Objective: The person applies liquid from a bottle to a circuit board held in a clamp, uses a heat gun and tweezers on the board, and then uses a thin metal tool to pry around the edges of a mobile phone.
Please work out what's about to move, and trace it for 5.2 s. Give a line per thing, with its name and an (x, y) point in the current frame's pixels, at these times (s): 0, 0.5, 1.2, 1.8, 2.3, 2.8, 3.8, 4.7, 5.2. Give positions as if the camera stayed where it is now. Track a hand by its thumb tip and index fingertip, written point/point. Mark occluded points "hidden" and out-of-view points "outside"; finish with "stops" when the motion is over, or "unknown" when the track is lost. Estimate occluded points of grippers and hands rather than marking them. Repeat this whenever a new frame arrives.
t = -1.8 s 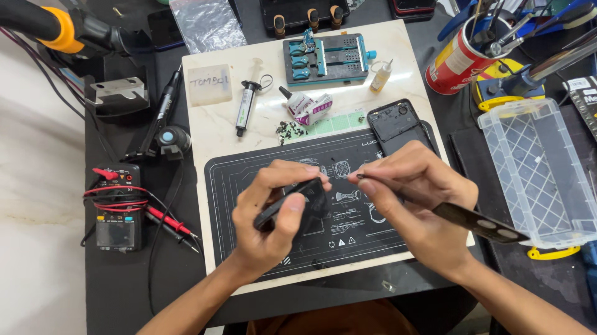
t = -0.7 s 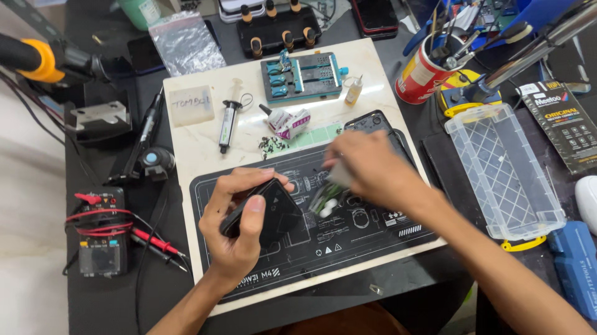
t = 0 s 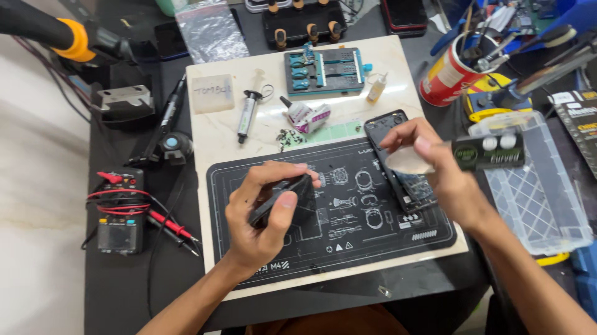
thin flat metal pry tool: (457, 155) (398, 208) (392, 204) (396, 225) (389, 214) (389, 209) (417, 210) (400, 213) (396, 215)
left hand: (289, 191)/(299, 171) (288, 192)/(296, 171) (292, 197)/(298, 177) (296, 197)/(303, 179) (292, 196)/(301, 181) (292, 196)/(303, 181) (290, 190)/(300, 176) (299, 201)/(307, 182) (297, 197)/(308, 182)
right hand: (415, 138)/(391, 146) (329, 192)/(330, 173) (330, 192)/(332, 177) (326, 196)/(328, 181) (322, 193)/(324, 180) (324, 195)/(327, 183) (345, 194)/(342, 176) (331, 198)/(332, 182) (329, 195)/(329, 182)

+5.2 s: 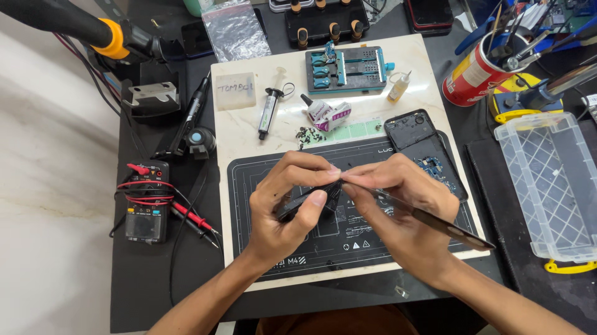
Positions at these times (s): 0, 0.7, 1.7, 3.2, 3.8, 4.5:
black phone screen assembly: (310, 198) (305, 196) (308, 189) (311, 216) (309, 222) (301, 220)
thin flat metal pry tool: (420, 215) (388, 215) (414, 193) (407, 214) (401, 229) (378, 197)
left hand: (319, 193)/(330, 178) (309, 178)/(322, 166) (322, 184)/(329, 162) (346, 221)/(322, 176) (348, 222)/(325, 175) (371, 242)/(346, 240)
right hand: (351, 193)/(352, 179) (342, 204)/(341, 196) (365, 200)/(365, 189) (368, 209)/(372, 208) (364, 212)/(368, 204) (413, 234)/(406, 213)

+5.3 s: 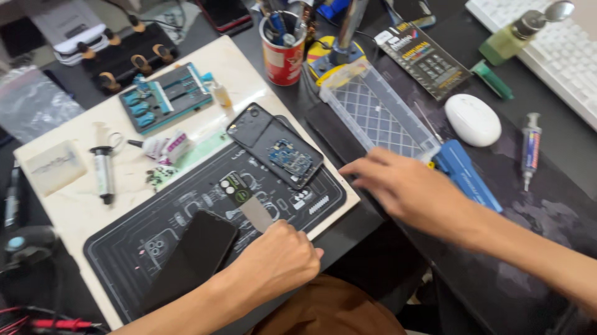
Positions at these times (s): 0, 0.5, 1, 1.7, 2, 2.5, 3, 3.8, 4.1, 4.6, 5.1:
black phone screen assembly: (191, 261) (191, 261) (205, 251) (189, 236) (190, 240) (190, 242) (188, 242) (192, 240) (192, 240) (189, 240) (186, 241)
blue electric glue remover with metal shaft: (465, 174) (462, 165) (466, 155) (324, 213) (325, 220) stops
left hand: (317, 258)/(289, 258) (311, 247)/(310, 236) (222, 273)/(172, 223) (195, 262)/(182, 198) (203, 261)/(183, 197) (200, 267)/(183, 200) stops
right hand: (362, 187)/(349, 172) (446, 185)/(472, 135) (415, 175)/(417, 136) (298, 238)/(287, 206) (301, 241)/(289, 208) (307, 248)/(292, 211) stops

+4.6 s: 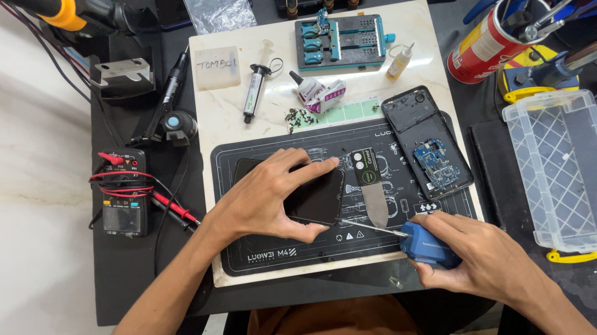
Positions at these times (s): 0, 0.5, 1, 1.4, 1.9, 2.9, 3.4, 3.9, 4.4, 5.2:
black phone screen assembly: (297, 192) (294, 191) (294, 191) (294, 193) (308, 181) (417, 248) (413, 260) (409, 259) stops
blue electric glue remover with metal shaft: (428, 245) (429, 245) (429, 246) (427, 248) (437, 241) (486, 255) (484, 273) (479, 274) stops
left hand: (319, 231)/(333, 160) (317, 230)/(333, 161) (317, 229)/(333, 160) (316, 230)/(332, 161) (324, 217)/(324, 144) (445, 215)/(484, 246) (437, 236)/(476, 268) (430, 238)/(471, 269) stops
right hand: (419, 266)/(417, 220) (419, 267)/(417, 221) (420, 268)/(417, 221) (416, 269)/(415, 223) (418, 262)/(418, 220) (591, 241)/(593, 215) outside outside stops

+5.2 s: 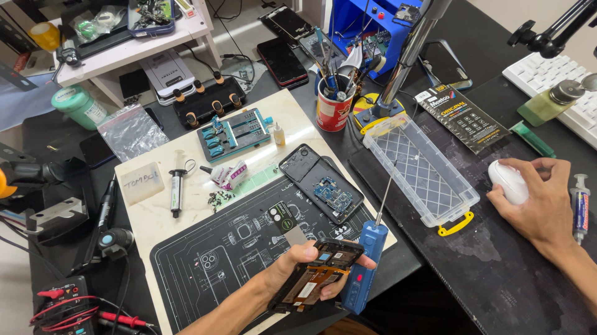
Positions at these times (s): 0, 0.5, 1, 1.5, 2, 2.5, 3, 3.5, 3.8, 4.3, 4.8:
black phone screen assembly: (314, 276) (314, 276) (314, 277) (314, 277) (313, 277) (314, 278) (307, 270) (218, 257) (212, 256) (203, 268) (202, 278)
blue electric glue remover with metal shaft: (365, 265) (364, 265) (364, 265) (364, 266) (364, 266) (363, 266) (361, 253) (338, 234) (332, 250) (336, 250) (314, 248)
left hand: (314, 252)/(366, 265) (313, 252)/(366, 264) (311, 252)/(365, 264) (313, 254)/(365, 265) (312, 252)/(363, 260) (311, 254)/(364, 264) (303, 244)/(360, 251) (197, 223)/(253, 211) (204, 223)/(201, 210) (202, 238)/(207, 212) (207, 243)/(226, 222)
right hand: (496, 189)/(504, 168) (497, 189)/(504, 168) (498, 188)/(505, 168) (492, 187)/(505, 168) (498, 186)/(508, 167) (516, 176)/(535, 164) (375, 253)/(366, 215) (331, 240)/(313, 199) (316, 233)/(299, 221) (322, 240)/(309, 231) (302, 267)/(308, 233)

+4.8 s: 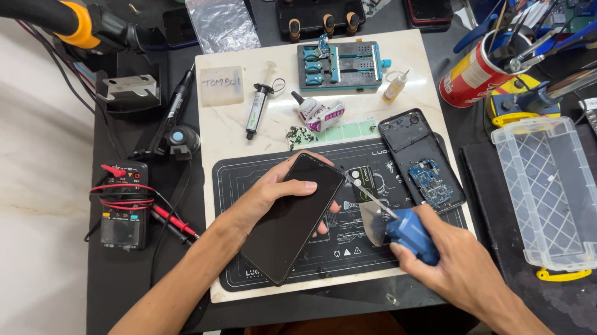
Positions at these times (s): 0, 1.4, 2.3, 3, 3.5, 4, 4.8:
black phone screen assembly: (292, 219) (293, 211) (290, 210) (290, 205) (290, 202) (289, 200) (285, 195)
blue electric glue remover with metal shaft: (412, 235) (403, 250) (401, 253) (399, 256) (400, 260) (399, 262) (399, 257)
left hand: (313, 187)/(330, 169) (310, 180)/(319, 164) (306, 173)/(313, 159) (301, 169)/(308, 150) (299, 164)/(305, 149) (298, 162)/(305, 147) (292, 158)/(295, 140)
right hand: (392, 249)/(407, 215) (387, 268)/(398, 225) (385, 272)/(394, 227) (385, 277)/(392, 234) (388, 285)/(392, 238) (389, 290)/(390, 239) (386, 281)/(392, 234)

